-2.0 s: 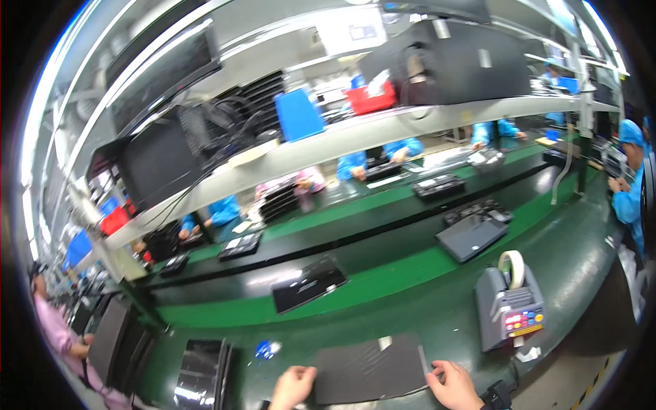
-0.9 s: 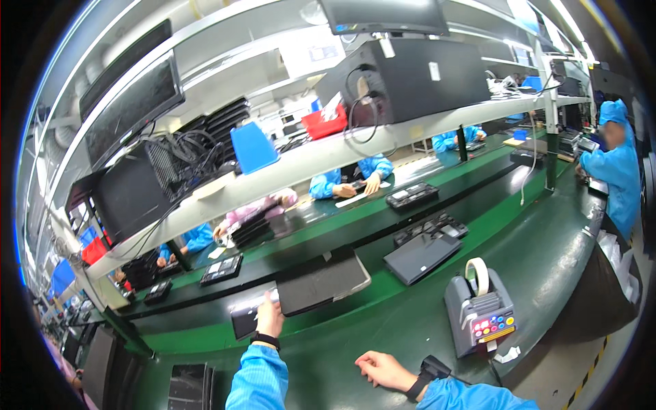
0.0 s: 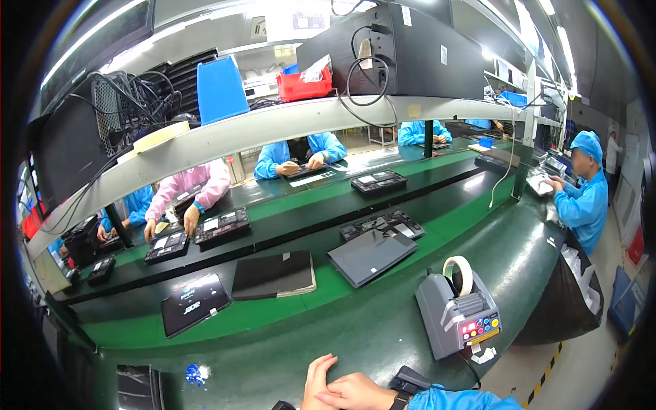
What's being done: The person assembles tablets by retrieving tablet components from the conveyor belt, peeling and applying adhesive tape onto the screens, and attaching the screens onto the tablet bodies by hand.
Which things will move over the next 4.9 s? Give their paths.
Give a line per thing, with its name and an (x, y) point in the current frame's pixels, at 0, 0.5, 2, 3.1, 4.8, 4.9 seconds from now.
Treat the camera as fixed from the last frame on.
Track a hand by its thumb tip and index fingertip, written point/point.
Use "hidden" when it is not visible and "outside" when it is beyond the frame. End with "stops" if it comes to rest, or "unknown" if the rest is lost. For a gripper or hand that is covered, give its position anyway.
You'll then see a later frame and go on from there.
left hand: (348, 386)/(335, 359) (346, 388)/(344, 370) (335, 380)/(330, 367) (355, 392)/(359, 371) (276, 359)/(274, 353) (273, 359)/(271, 352)
right hand: (319, 398)/(337, 397) (320, 391)/(326, 391) (326, 385)/(323, 387) (339, 396)/(346, 399) (329, 303)/(335, 306) (326, 285)/(333, 284)

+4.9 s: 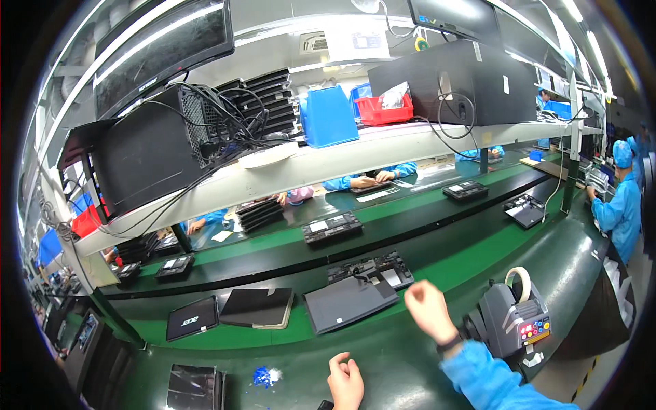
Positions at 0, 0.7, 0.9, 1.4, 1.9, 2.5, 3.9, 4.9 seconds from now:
tablet screen panel: (351, 302) (327, 309) (318, 321) outside outside outside outside outside
tablet body with exposed circuit board: (372, 271) (363, 279) (365, 287) (393, 359) (401, 372) stops
left hand: (355, 362)/(353, 356) (353, 360)/(348, 353) (320, 353)/(317, 350) outside outside (340, 409)/outside (256, 379)/(254, 385) outside
right hand: (409, 295)/(414, 294) (387, 270)/(387, 281) (395, 283)/(395, 293) (433, 344)/(430, 351) (427, 403)/(421, 401) (429, 407)/(422, 403) outside/(423, 404) (423, 408)/outside

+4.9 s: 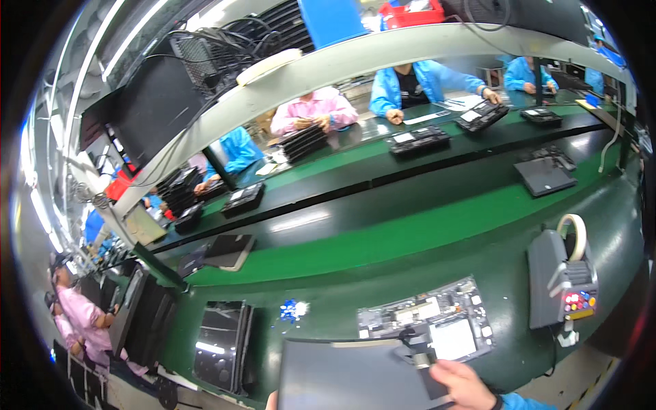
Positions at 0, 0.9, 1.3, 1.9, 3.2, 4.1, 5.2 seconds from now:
tablet screen panel: (361, 375) (425, 333) (423, 333) (424, 329) (421, 329) (401, 352) (436, 312)
small piece of tape: hidden hidden hidden hidden (562, 332) (359, 325) hidden
left hand: (300, 374)/(311, 372) (394, 289)/(381, 282) (368, 346)/(357, 350) (366, 354)/(368, 350) (357, 328)/(343, 318) (359, 332)/(344, 322) (338, 343)/(347, 335)
right hand: (439, 370)/(425, 372) (473, 317)/(482, 307) (480, 312)/(488, 297) (484, 302)/(493, 295) (554, 345)/(562, 340) (373, 329)/(374, 319) (469, 324)/(467, 308)

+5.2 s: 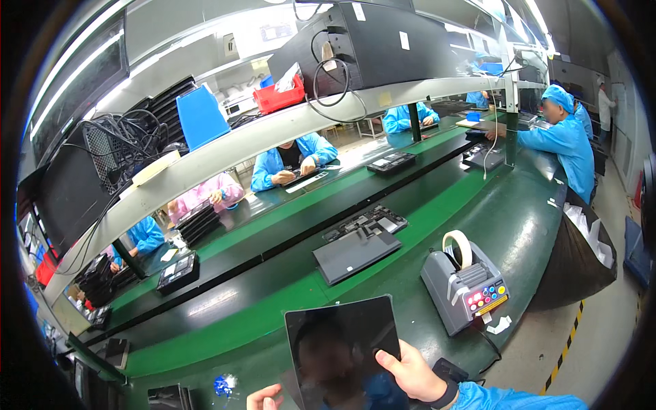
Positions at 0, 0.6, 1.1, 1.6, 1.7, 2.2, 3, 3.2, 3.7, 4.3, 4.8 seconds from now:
tablet screen panel: (344, 354) (336, 348) (351, 361) (339, 361) (342, 359) (343, 357) (328, 372) (323, 379) (247, 393) (163, 404) (147, 377)
tablet screen panel: (356, 255) (356, 255) (356, 255) (356, 255) (356, 255) (356, 255) (356, 255) (356, 255) (356, 255) (270, 296) (258, 317)
tablet body with exposed circuit board: (367, 223) (367, 223) (367, 223) (367, 223) (367, 223) (367, 223) (367, 223) (367, 223) (367, 223) (291, 261) (301, 284)
small piece of tape: hidden hidden hidden (278, 398) (278, 397) (280, 395) (267, 385) (266, 394) hidden hidden hidden
small piece of tape: (487, 318) (487, 318) (483, 319) (410, 344) (401, 339) (399, 337) (359, 366) (344, 375) (309, 393) (234, 377) (192, 360)
left hand: (268, 400)/(274, 393) outside/(298, 400) outside/(284, 397) (271, 402)/(274, 386) (272, 401)/(275, 385) (273, 400)/(278, 385) (266, 409)/(257, 394) outside/(246, 404) outside unknown
right hand: (379, 354)/(373, 342) (378, 362)/(370, 349) (494, 318)/(481, 324) (414, 345)/(415, 347) (401, 340)/(404, 342) (399, 339)/(390, 339) (388, 344)/(375, 348) (385, 356)/(370, 362) (343, 258)/(353, 257) (319, 253)/(329, 260) (347, 284)/(340, 292)

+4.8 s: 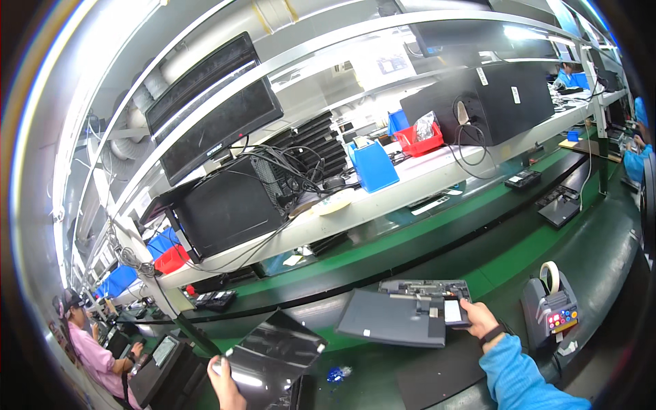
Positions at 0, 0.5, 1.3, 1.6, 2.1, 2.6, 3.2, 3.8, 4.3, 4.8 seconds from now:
tablet screen panel: (273, 359) (349, 310) (391, 302) (376, 308) stops
tablet screen panel: (393, 319) (432, 366) (456, 347) (434, 370) (425, 379) (441, 382) stops
tablet body with exposed circuit board: (430, 296) (459, 337) (458, 332) (460, 343) (455, 339) stops
small piece of tape: (321, 348) (391, 311) (416, 306) (406, 304) stops
left hand: (225, 361)/(223, 356) (314, 302)/(310, 300) (353, 296)/(350, 288) (369, 376)/(369, 376) (361, 406)/(360, 401) (395, 396)/(384, 389) (414, 361)/(416, 363) (422, 362)/(417, 358) (367, 356)/(361, 358) (333, 386)/(333, 388)
right hand: (462, 300)/(454, 306) (495, 341)/(492, 345) (495, 346)/(491, 348) (493, 351)/(493, 348) (480, 384)/(482, 382) (478, 374)/(477, 366) (477, 370)/(476, 365) (478, 370)/(476, 364) stops

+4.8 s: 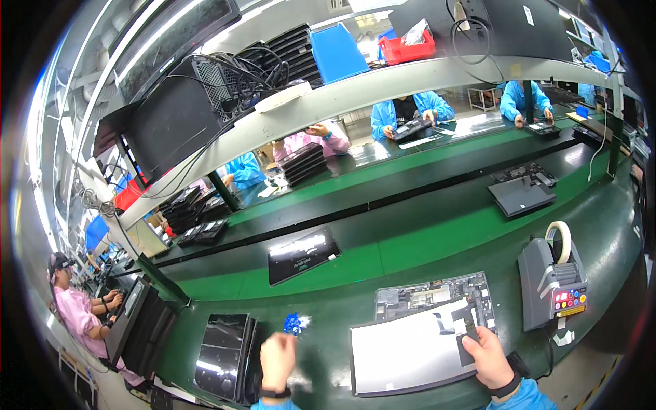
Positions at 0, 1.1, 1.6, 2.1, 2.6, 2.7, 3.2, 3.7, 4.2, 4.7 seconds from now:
tablet screen panel: (413, 348) (431, 319) (433, 314) (427, 308) (424, 317) (421, 317) (421, 318) (424, 318) (423, 318) (402, 336)
small piece of tape: hidden hidden hidden hidden hidden hidden (559, 323) (558, 321) (556, 318) (365, 316)
left hand: (290, 339)/(290, 341) (372, 302)/(358, 304) (386, 321)/(371, 331) (368, 311)/(360, 294) (360, 314)/(360, 301) (361, 314)/(358, 299) (362, 314)/(357, 300) (361, 320)/(349, 311) (351, 322)/(342, 313) (367, 323)/(356, 313)
right hand: (466, 339)/(463, 332) (477, 323)/(501, 312) (476, 309)/(497, 298) (478, 293)/(490, 286) (476, 294)/(488, 297) (472, 293)/(486, 295) (477, 291)/(485, 295) (482, 303)/(507, 286) (561, 322)/(552, 327) (399, 334)/(409, 318)

